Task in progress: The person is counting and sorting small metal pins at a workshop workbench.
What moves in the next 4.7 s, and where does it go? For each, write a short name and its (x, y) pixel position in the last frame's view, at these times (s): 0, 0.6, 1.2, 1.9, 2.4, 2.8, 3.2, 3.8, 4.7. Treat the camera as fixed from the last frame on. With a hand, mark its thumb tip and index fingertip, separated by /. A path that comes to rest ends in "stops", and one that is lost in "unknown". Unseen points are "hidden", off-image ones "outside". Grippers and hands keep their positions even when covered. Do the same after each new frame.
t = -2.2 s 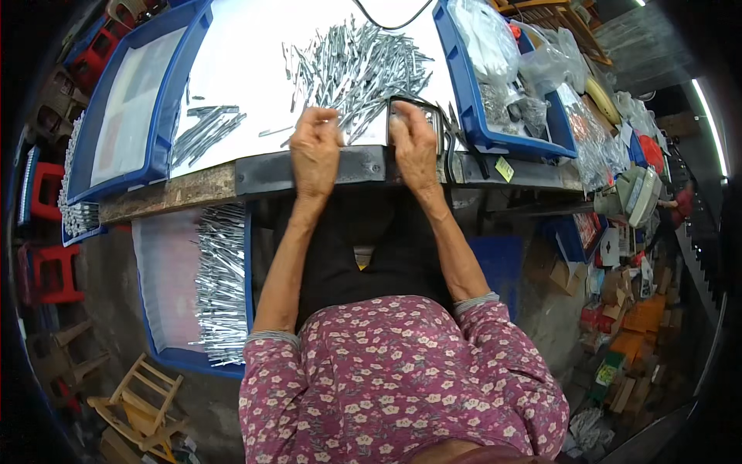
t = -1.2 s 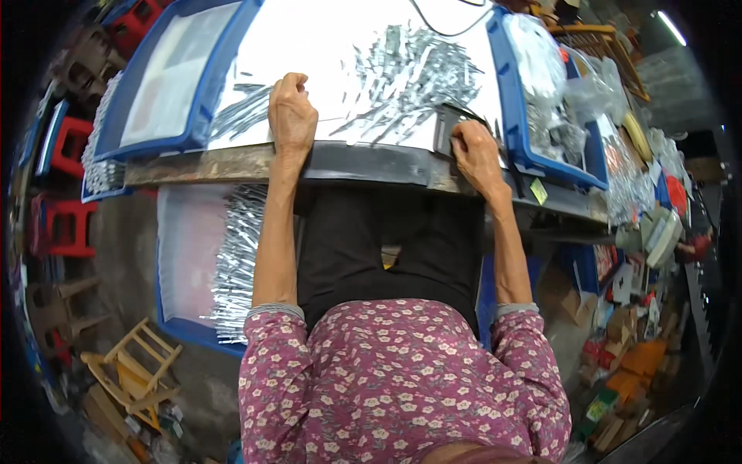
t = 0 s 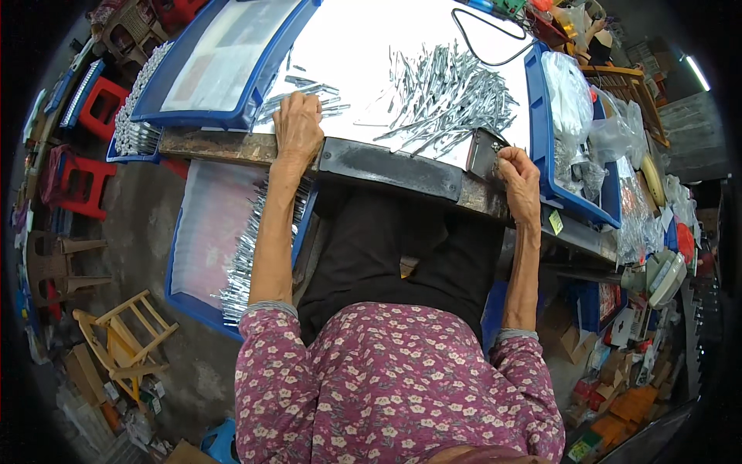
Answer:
thin silver metal pin: hidden (387, 100) (467, 152) (469, 157) (472, 159) (469, 162) (463, 153) (465, 160) (461, 159)
left hand: (315, 114)/(315, 112) (377, 105)/(374, 106) (464, 155)/(463, 152) (465, 163)/(463, 159) (468, 167)/(463, 164) (463, 163)/(459, 162) (461, 160)/(457, 157) (465, 163)/(461, 161) (456, 163)/(459, 161)
right hand: (501, 162)/(499, 156) (502, 165)/(501, 157) (478, 156)/(481, 148) (476, 158)/(480, 152) (476, 162)/(485, 157) (487, 165)/(491, 154) (503, 162)/(503, 155) (480, 141)/(483, 143) (485, 143)/(487, 142)

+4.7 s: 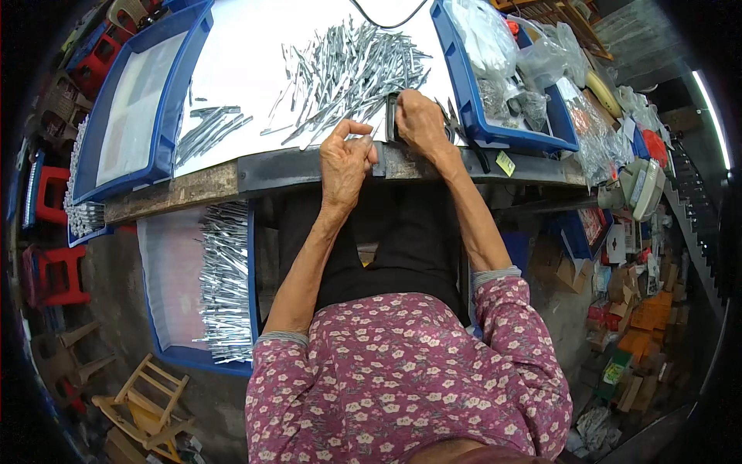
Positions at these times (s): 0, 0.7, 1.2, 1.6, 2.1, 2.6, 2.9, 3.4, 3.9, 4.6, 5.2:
left hand: (370, 138)/(372, 134) (372, 134)/(372, 129) (371, 134)/(371, 130) (371, 138)/(372, 133) (371, 133)/(375, 134) (365, 130)/(369, 129) (363, 129)/(365, 127) (358, 131)/(363, 131) (356, 126)/(361, 126) (360, 122)/(363, 122) (361, 122)/(365, 121)
right hand: (403, 107)/(404, 104) (383, 131)/(384, 124) (379, 133)/(383, 127) (384, 135)/(391, 129) (385, 127)/(391, 111) (380, 125)/(384, 110) (376, 127)/(381, 110) (373, 125)/(378, 107) (370, 120)/(375, 109) (373, 116)/(373, 109) (377, 114)/(374, 110)

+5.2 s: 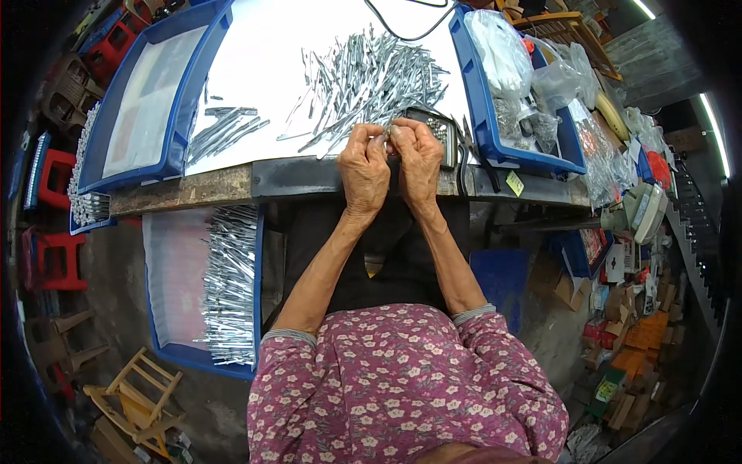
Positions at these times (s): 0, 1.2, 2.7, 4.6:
thin silver metal pin: (386, 136) (390, 133) (371, 140) hidden
left hand: (379, 136)/(384, 135) (384, 137)/(387, 136) (362, 143)/(365, 142) (236, 150)/(238, 140)
right hand: (396, 129)/(392, 125) (400, 125)/(398, 119) (379, 126)/(382, 114) (435, 130)/(439, 132)

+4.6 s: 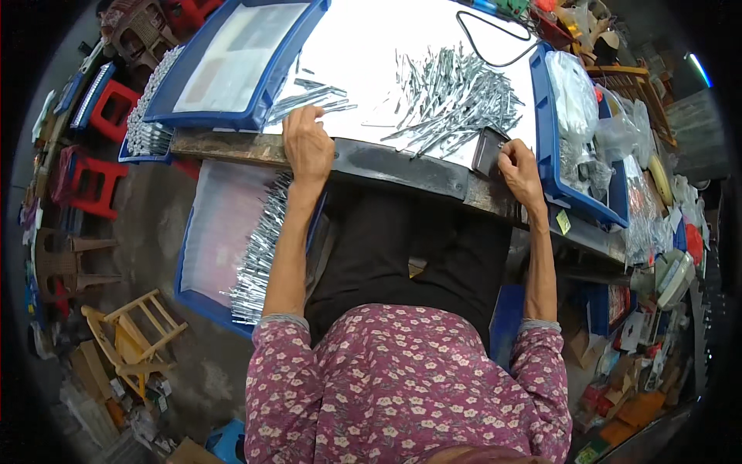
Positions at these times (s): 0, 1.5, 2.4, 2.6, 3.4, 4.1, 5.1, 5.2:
thin silver metal pin: hidden (360, 93) (464, 155) (473, 161) (472, 160) (471, 158) (462, 166) (460, 165)
left hand: (321, 123)/(325, 114) (372, 92)/(369, 87) (464, 158)/(467, 158) (471, 163)/(470, 161) (472, 166)/(468, 164) (464, 165)/(463, 163) (456, 166)/(457, 169) (455, 167)/(456, 166)
right hand: (503, 154)/(506, 157) (503, 163)/(502, 160) (482, 162)/(484, 155) (480, 160)/(483, 156) (477, 164)/(481, 161) (473, 162)/(480, 158) (473, 156)/(474, 152) (475, 155)/(475, 153)

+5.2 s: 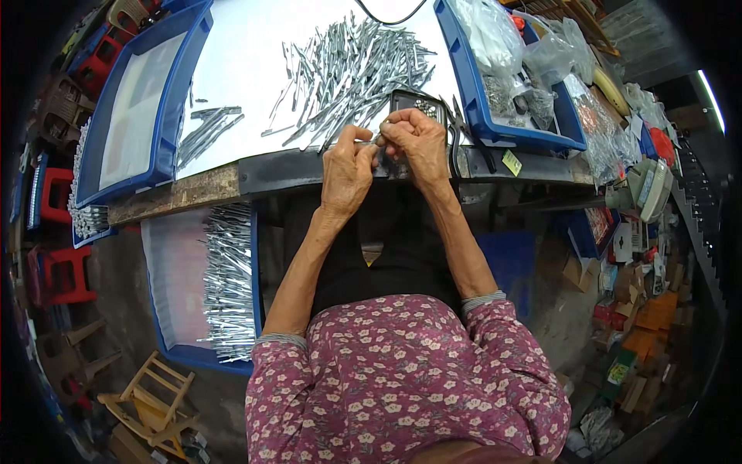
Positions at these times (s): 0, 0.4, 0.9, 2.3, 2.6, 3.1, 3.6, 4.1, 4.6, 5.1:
thin silver metal pin: (374, 140) (362, 143) (363, 144) (385, 146) (388, 144) (389, 147) (383, 147) (379, 149) (381, 140) (383, 131)
left hand: (370, 145)/(371, 143) (363, 145)/(368, 141) (363, 146)/(367, 143) (382, 152)/(380, 146) (386, 155)/(385, 150) (383, 159)/(384, 153) (380, 158)/(381, 157) (377, 156)/(376, 155) (379, 150)/(379, 145) (377, 135)/(379, 133)
right hand: (387, 125)/(387, 122) (436, 114)/(432, 112) (432, 118)/(433, 115) (393, 145)/(392, 139) (396, 150)/(395, 145) (396, 155)/(395, 151) (390, 148)/(396, 137) (385, 151)/(390, 140) (389, 142)/(394, 127) (391, 127)/(394, 116)

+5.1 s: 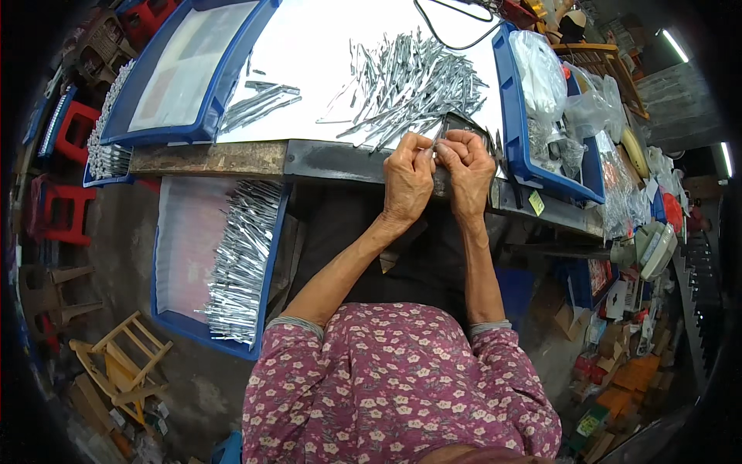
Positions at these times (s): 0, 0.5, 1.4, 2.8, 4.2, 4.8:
thin silver metal pin: (435, 148) (434, 144) (438, 146) (415, 123) hidden hidden
left hand: (428, 151)/(431, 149) (429, 148)/(429, 147) (428, 151)/(428, 148) (401, 130)/(407, 128) (381, 140)/(383, 116) (381, 138)/(381, 119)
right hand: (443, 146)/(448, 137) (439, 143)/(443, 137) (445, 136)/(442, 129) (438, 132)/(436, 122) (409, 152)/(396, 140) (414, 156)/(403, 134)

